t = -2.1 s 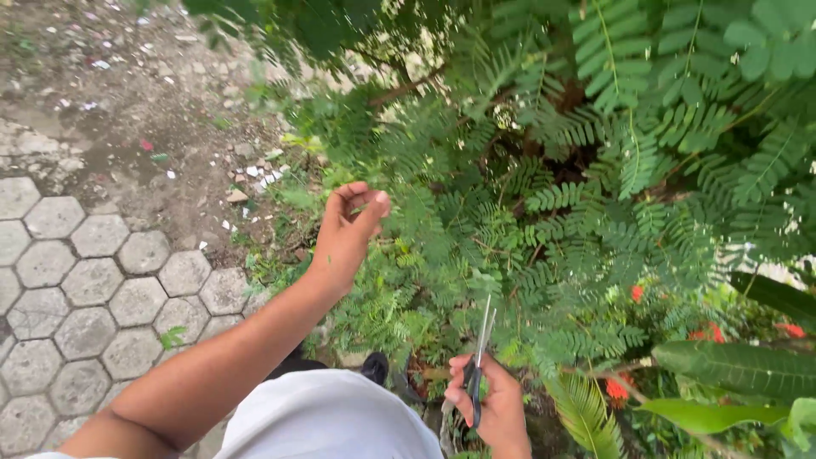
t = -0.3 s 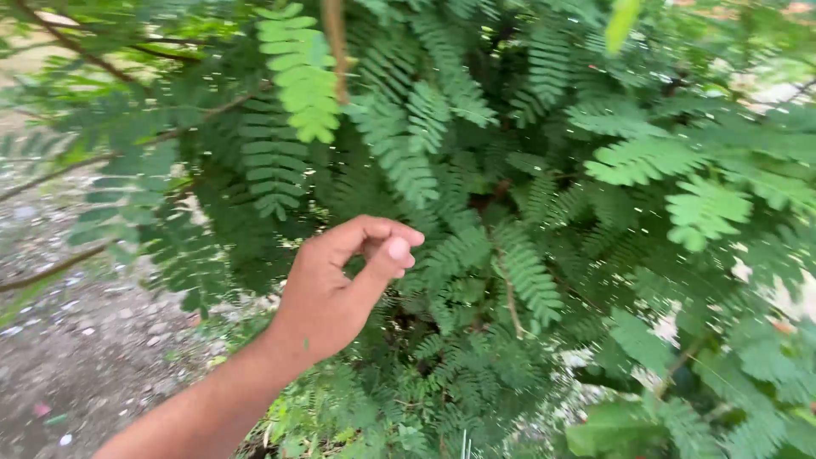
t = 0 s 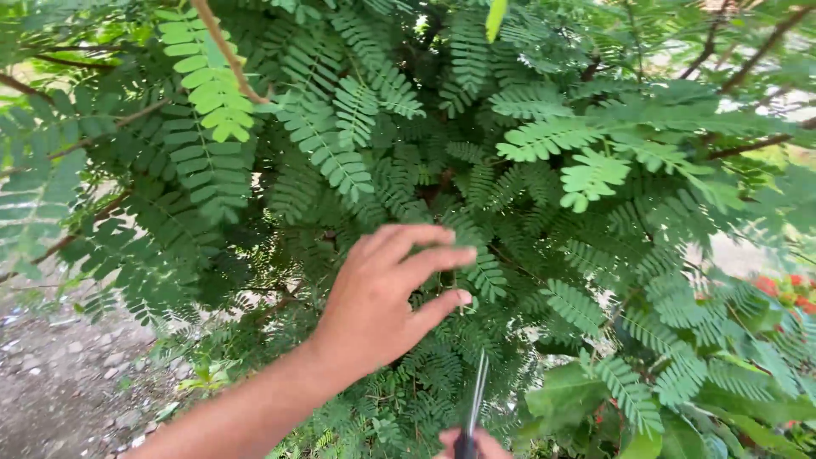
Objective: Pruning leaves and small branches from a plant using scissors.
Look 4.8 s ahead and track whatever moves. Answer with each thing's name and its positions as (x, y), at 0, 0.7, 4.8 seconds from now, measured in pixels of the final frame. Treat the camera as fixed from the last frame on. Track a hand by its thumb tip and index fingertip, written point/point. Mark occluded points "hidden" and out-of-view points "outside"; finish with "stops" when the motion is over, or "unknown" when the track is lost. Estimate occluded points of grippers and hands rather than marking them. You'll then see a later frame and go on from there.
black-handled scissors: (472, 421) (428, 320) hidden
left hand: (459, 296)/(469, 255) (427, 339)/(431, 321) (519, 216)/(541, 169)
right hand: (458, 453)/(448, 438) (405, 353)/(411, 342) unknown

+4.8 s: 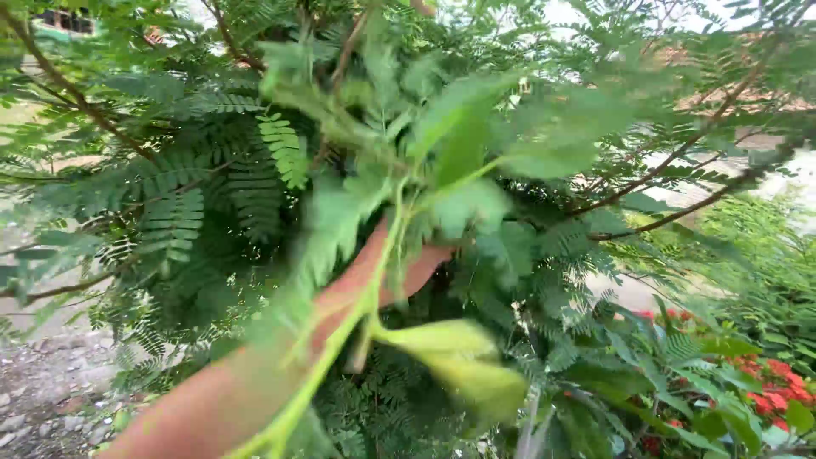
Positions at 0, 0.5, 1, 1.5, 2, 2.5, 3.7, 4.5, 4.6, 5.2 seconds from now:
black-handled scissors: hidden outside outside (431, 367) (429, 361) (433, 403) (416, 371) (427, 337) (427, 329) (437, 382)
long leafy branch with orange-brown stem: (398, 223) (420, 330) (406, 311) (413, 312) (408, 318) (406, 315) (406, 321) (400, 312) stops
left hand: (460, 230)/(472, 201) (408, 335)/(430, 329) (392, 361)/(388, 307) (394, 368)/(387, 356) (384, 371)/(388, 352) (381, 362)/(384, 350) (382, 368)/(382, 358) (369, 363)/(375, 352) (368, 363)/(374, 352) (368, 371)/(362, 336)

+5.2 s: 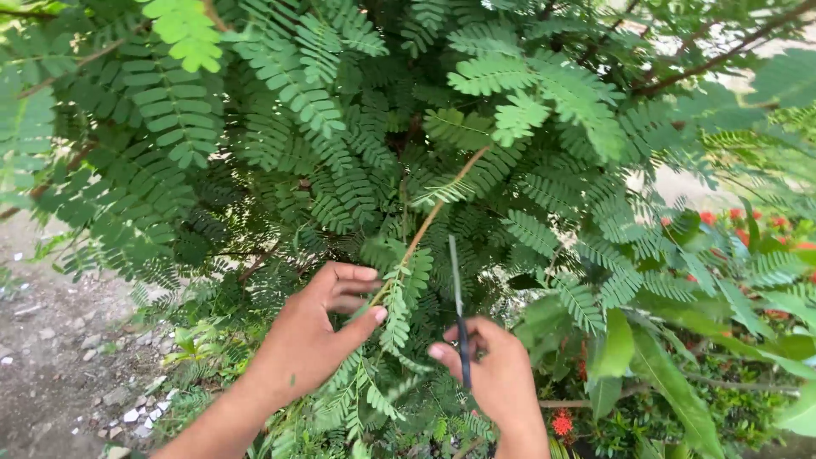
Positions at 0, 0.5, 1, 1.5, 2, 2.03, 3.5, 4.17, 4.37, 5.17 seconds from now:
black-handled scissors: (460, 319) (451, 386) (446, 420) (419, 393) (418, 383) (417, 383) (413, 349) (445, 458) outside (389, 456)
long leafy branch with orange-brown stem: (408, 254) (416, 269) (416, 263) (417, 255) (421, 256) (420, 256) (419, 254) (426, 259) (432, 257) (432, 248)
left hand: (378, 321)/(369, 280) (368, 348)/(383, 318) (339, 382)/(332, 361) (326, 370)/(326, 363) (327, 369)/(329, 367) (326, 368)/(328, 367) (323, 363)/(327, 367) (342, 358)/(347, 350) (343, 353)/(356, 349) (359, 344)/(365, 339)
right hand: (430, 355)/(449, 342) (442, 457)/(431, 422) outside/(430, 456) (394, 452)/(400, 405) (391, 442)/(401, 408) (392, 444)/(401, 408) (386, 390)/(394, 359) outside outside outside

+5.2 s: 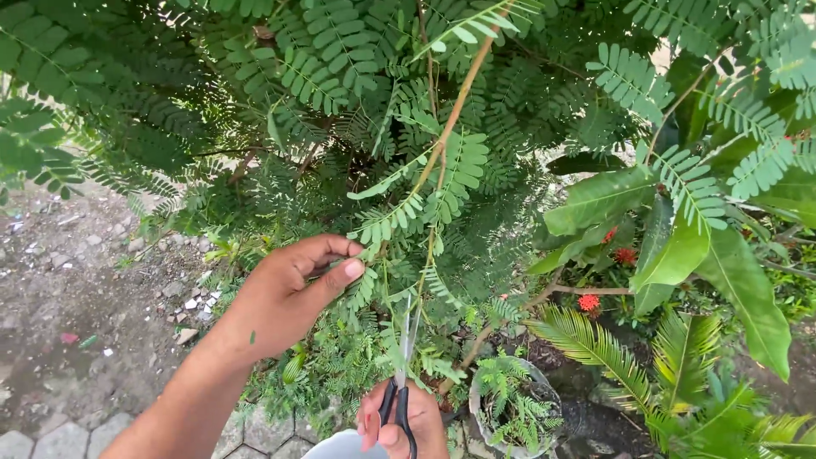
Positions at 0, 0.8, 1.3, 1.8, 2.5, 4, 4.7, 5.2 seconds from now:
black-handled scissors: (400, 374) (380, 367) (377, 340) (384, 343) (377, 359) (379, 327) (376, 355) (407, 326)
long leafy branch with orange-brown stem: (441, 144) (446, 146) (445, 149) (448, 159) (446, 154) (444, 169) (437, 144) (527, 219)
left hand: (354, 271)/(362, 262) (359, 272)/(366, 260) (356, 277)/(362, 266) (363, 282)/(369, 273) (360, 280)/(369, 270) (367, 293)/(368, 286) (346, 292)/(348, 270) (425, 396)/(405, 380)
right hand: (380, 430)/(375, 412) (366, 422)/(349, 403) (351, 388)/(343, 371) (366, 402)/(347, 373) (364, 413)/(345, 388) (360, 372)/(343, 360) (350, 419)/(340, 388) (378, 416)/(365, 379)

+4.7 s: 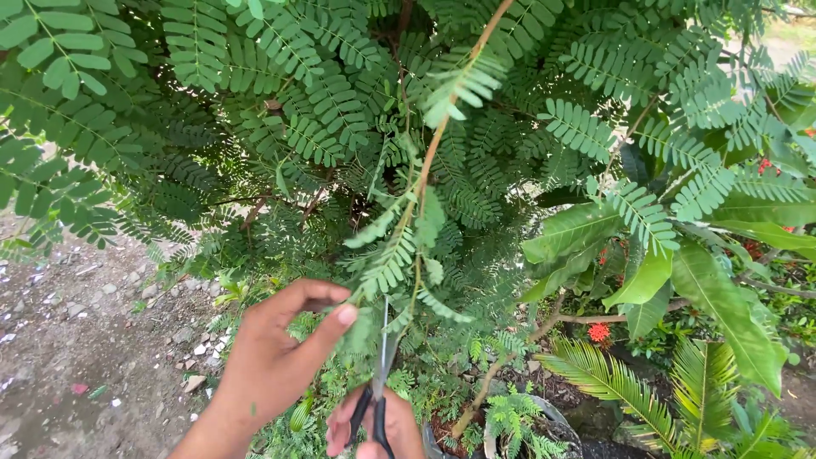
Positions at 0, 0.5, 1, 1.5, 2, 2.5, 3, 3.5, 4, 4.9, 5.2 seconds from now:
black-handled scissors: (379, 384) (407, 353) (449, 369) (479, 340) (528, 331) (520, 306) (507, 257) (464, 246) (468, 249) (453, 247) (438, 242)
long leafy branch with orange-brown stem: (422, 182) (501, 242) hidden hidden hidden hidden hidden hidden hidden hidden hidden
left hand: (347, 319)/(348, 300) (421, 411)/(403, 397) unknown
right hand: (355, 447)/(345, 418) (383, 443)/(369, 409) (429, 408)/(415, 383) (446, 391)/(452, 364) (503, 371)/(508, 349) (503, 355)/(502, 325) (510, 294)/(508, 279) (464, 281)/(470, 270) (472, 282)/(479, 272) (456, 281)/(463, 274) (442, 274)/(451, 271)

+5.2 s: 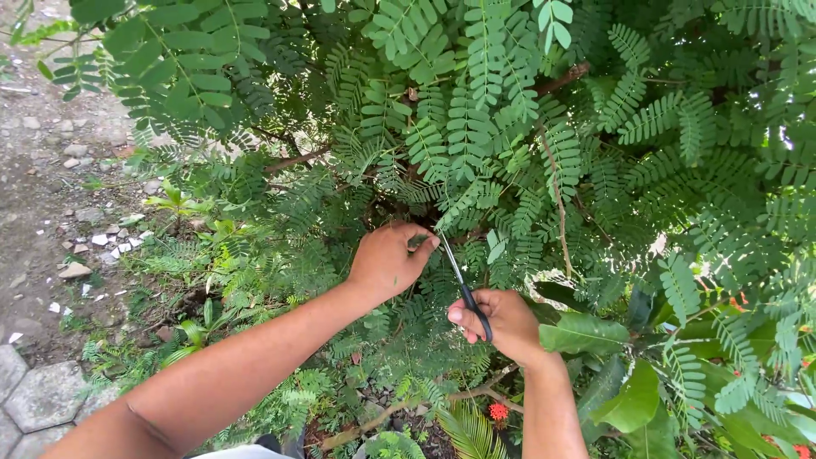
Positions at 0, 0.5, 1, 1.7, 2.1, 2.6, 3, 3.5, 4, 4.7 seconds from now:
black-handled scissors: (462, 283) (460, 277) (479, 365) (495, 383) (490, 378) (483, 324) (462, 278) (475, 306) (485, 342) (465, 339)
left hand: (430, 242)/(429, 242) (429, 241)/(431, 242) (340, 318)/(362, 295) (386, 304)/(386, 307) (364, 296)/(378, 276) (437, 257)/(443, 262) (425, 256)/(426, 262) (427, 303)/(430, 300) (439, 291)/(442, 309) (437, 300)/(435, 316)
right hand: (452, 316)/(457, 315) (449, 304)/(456, 305) (467, 406)/(473, 393) (477, 423)/(477, 406) (470, 415)/(470, 394) (470, 358)/(473, 344) (452, 307)/(457, 301) (467, 339)/(472, 331) (476, 377)/(476, 368) (459, 366)/(463, 367)

